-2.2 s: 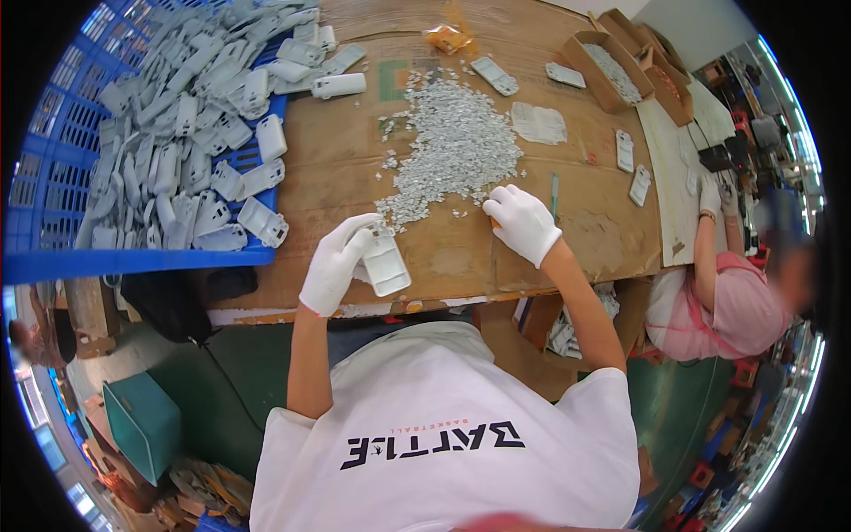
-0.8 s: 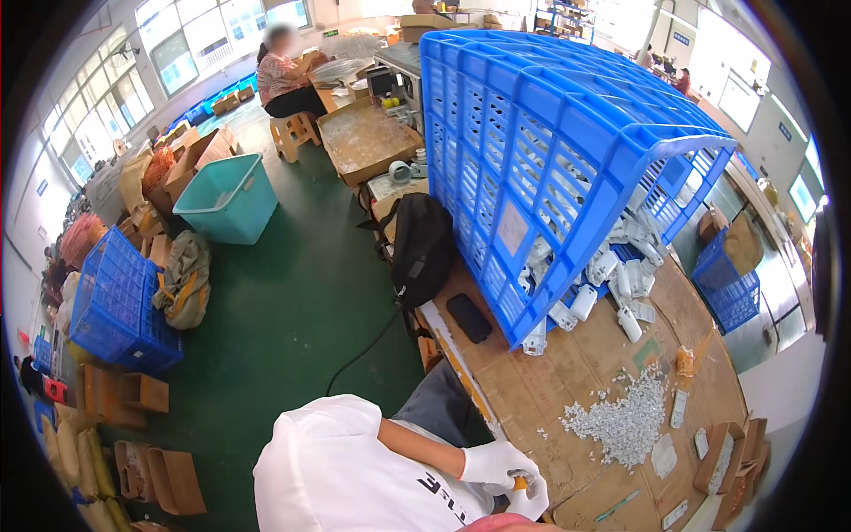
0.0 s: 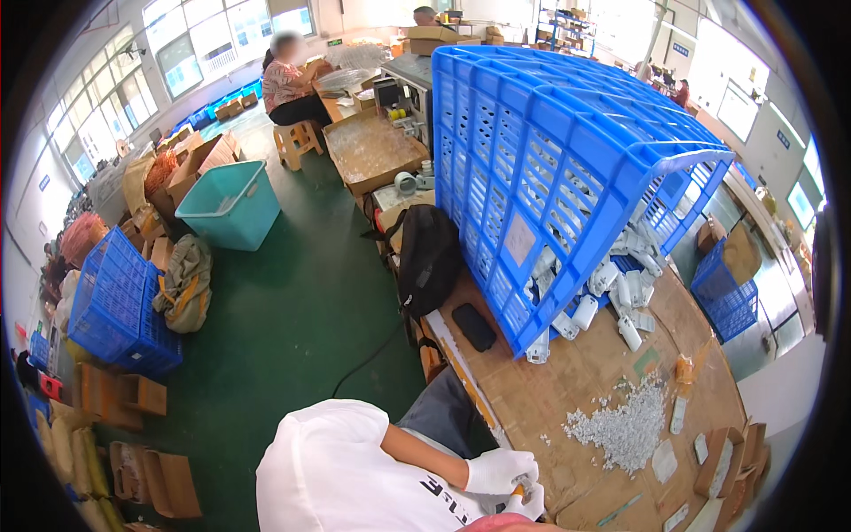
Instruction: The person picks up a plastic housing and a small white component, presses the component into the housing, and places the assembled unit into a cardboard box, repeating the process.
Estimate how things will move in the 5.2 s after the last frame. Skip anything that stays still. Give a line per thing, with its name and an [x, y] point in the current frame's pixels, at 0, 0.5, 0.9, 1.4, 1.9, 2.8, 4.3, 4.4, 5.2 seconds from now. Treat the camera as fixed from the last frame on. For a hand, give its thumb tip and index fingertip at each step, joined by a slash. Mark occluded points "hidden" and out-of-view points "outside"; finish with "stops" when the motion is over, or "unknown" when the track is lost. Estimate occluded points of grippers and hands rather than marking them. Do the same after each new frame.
white plastic housing: hidden [565, 444] [558, 445] [558, 445] [573, 449] [568, 444] outside [676, 530] [657, 506]
white plastic housing: [537, 346] [537, 346] [537, 346] [537, 346] [537, 346] [537, 346] [542, 322] [540, 319] [569, 401]
left hand: [518, 483]/[528, 481] [538, 437]/[550, 429] [530, 446]/[547, 437] [525, 455]/[553, 437] [532, 472]/[569, 436] [528, 467]/[567, 430] [529, 334]/[542, 329] [528, 335]/[540, 331] [557, 385]/[579, 388]
right hand: [516, 490]/[515, 486] [527, 459]/[566, 445] [516, 464]/[545, 451] [512, 477]/[543, 455] [512, 472]/[551, 460] [511, 472]/[535, 455] outside outside [628, 478]/[630, 475]

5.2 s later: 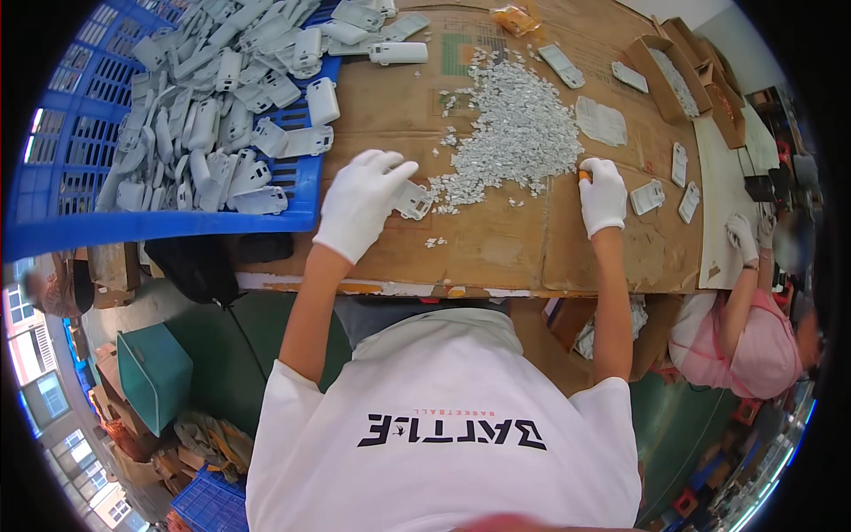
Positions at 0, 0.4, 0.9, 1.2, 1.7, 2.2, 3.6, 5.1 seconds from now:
white plastic housing: [410, 199] [437, 227] [459, 269] [455, 334] [458, 352] [452, 360] [637, 155] [689, 157]
white plastic housing: [322, 101] [322, 101] [322, 101] [322, 101] [322, 101] [322, 101] [322, 101] [456, 255]
left hand: [388, 190]/[410, 168] [430, 223]/[424, 188] [458, 276]/[454, 250] [454, 336]/[454, 323] [449, 348]/[446, 344] [446, 357]/[446, 348] [394, 150]/[378, 112] [463, 236]/[457, 195]
right hand: [585, 173]/[584, 168] [499, 230]/[489, 214] [472, 257]/[480, 237] [464, 330]/[466, 314] [464, 355]/[460, 339] [465, 364]/[457, 347] [624, 183]/[636, 180] [480, 235]/[468, 226]

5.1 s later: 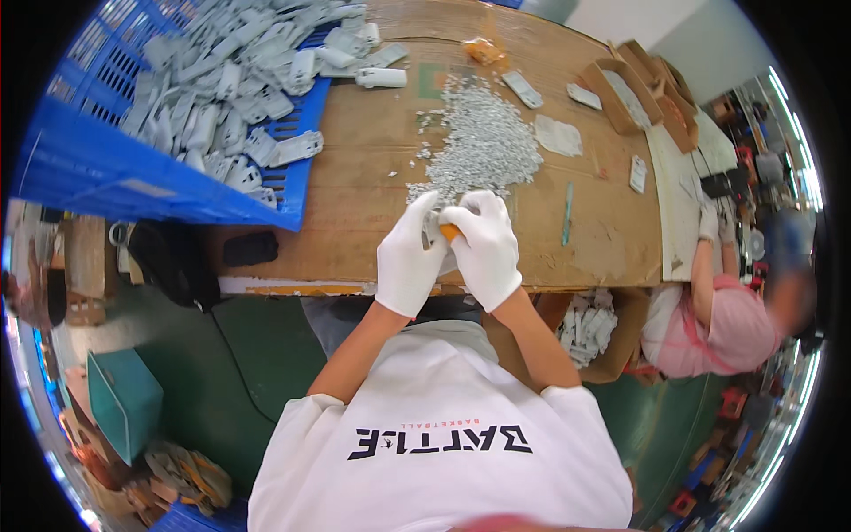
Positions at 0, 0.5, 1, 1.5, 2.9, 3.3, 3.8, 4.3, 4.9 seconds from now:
white plastic housing: [437, 237] [440, 318] [447, 337] [449, 331] hidden [657, 188] stops
white plastic housing: [298, 148] [298, 148] [298, 148] [298, 148] [361, 166] [361, 198] [388, 238] [431, 264] hidden
left hand: [440, 232]/[434, 194] [440, 329]/[441, 304] [437, 338]/[441, 325] [440, 335]/[443, 315] [362, 183]/[357, 169] [354, 202]/[343, 166] [378, 238]/[376, 201] [419, 266]/[417, 229] [453, 294]/[454, 281]
right hand: [456, 230]/[445, 220] [452, 322]/[448, 304] [459, 346]/[453, 330] [452, 331]/[451, 322] [608, 173]/[614, 152] [553, 197]/[549, 181] [506, 202]/[501, 193] [520, 227]/[517, 219] [459, 282]/[466, 279]

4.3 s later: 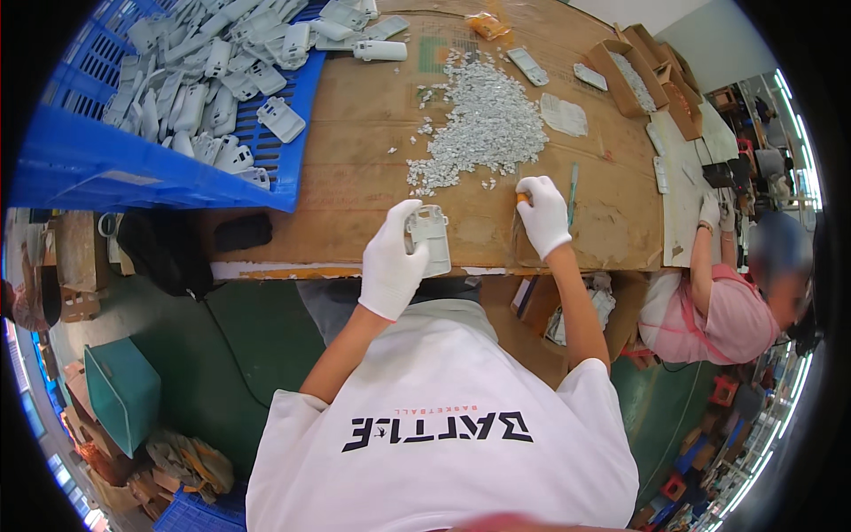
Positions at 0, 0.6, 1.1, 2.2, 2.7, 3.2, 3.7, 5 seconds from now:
white plastic housing: [429, 241] hidden hidden [456, 304] [443, 275] [422, 230] [610, 157] [645, 168]
left hand: [416, 243]/[413, 204] [451, 271]/[452, 258] [447, 296]/[441, 288] [449, 313]/[456, 292] [444, 292]/[438, 253] [421, 247]/[418, 209] [326, 128]/[305, 92] [344, 166]/[337, 153]
right hand: [519, 201]/[516, 193] [457, 258]/[464, 255] [449, 289]/[448, 285] [457, 310]/[458, 296] [441, 299]/[436, 278] [423, 273]/[428, 250] [601, 170]/[608, 168] [452, 156]/[459, 159]

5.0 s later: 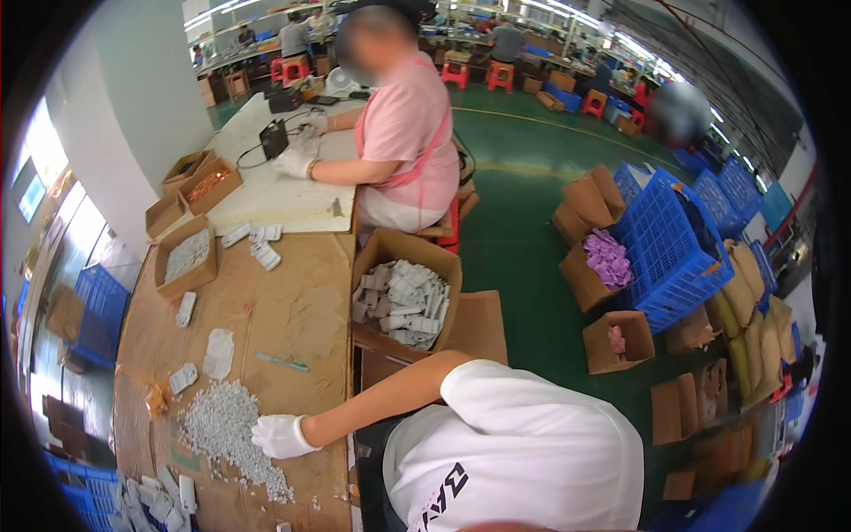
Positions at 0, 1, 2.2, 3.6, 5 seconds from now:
white plastic housing: hidden [289, 525] [322, 527] [379, 515] [376, 518]
left hand: outside [300, 523]/[292, 524] [330, 494]/[319, 499] [395, 499]/[388, 501] [406, 500]/[374, 503]
right hand: [272, 450]/[274, 444] [301, 479]/[293, 481] [320, 486]/[305, 492] [407, 487]/[377, 492] [419, 486]/[397, 499]

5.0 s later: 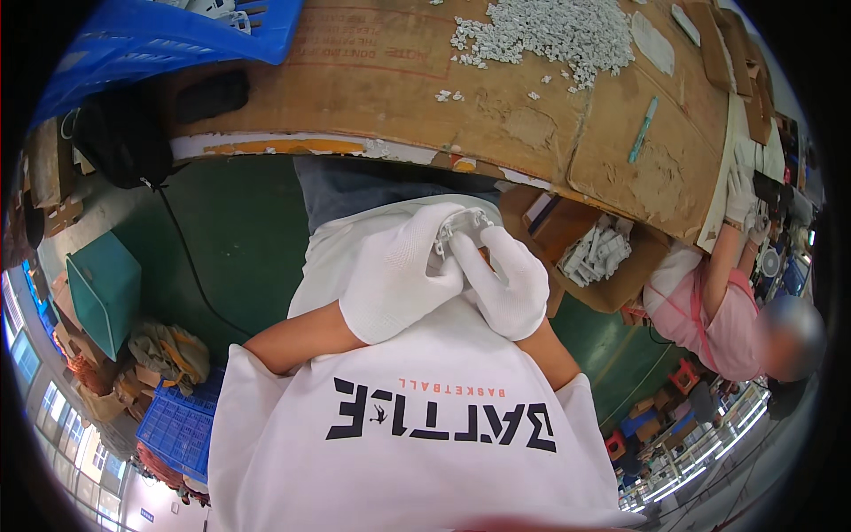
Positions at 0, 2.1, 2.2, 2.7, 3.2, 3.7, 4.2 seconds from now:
white plastic housing: [461, 235] [730, 163] [738, 165] stops
white plastic housing: hidden outside outside outside [402, 7] [412, 20] [382, 36]
left hand: [451, 254]/[459, 208] outside outside [372, 24]/[388, 27] [382, 21]/outside [405, 28]/outside [407, 55]/[390, 23]
right hand: [465, 273]/[455, 241] [706, 150]/[707, 144] [641, 101]/[644, 86] [610, 78]/[612, 75] [603, 102]/[601, 94] [464, 39]/[454, 15] [414, 42]/[414, 29]

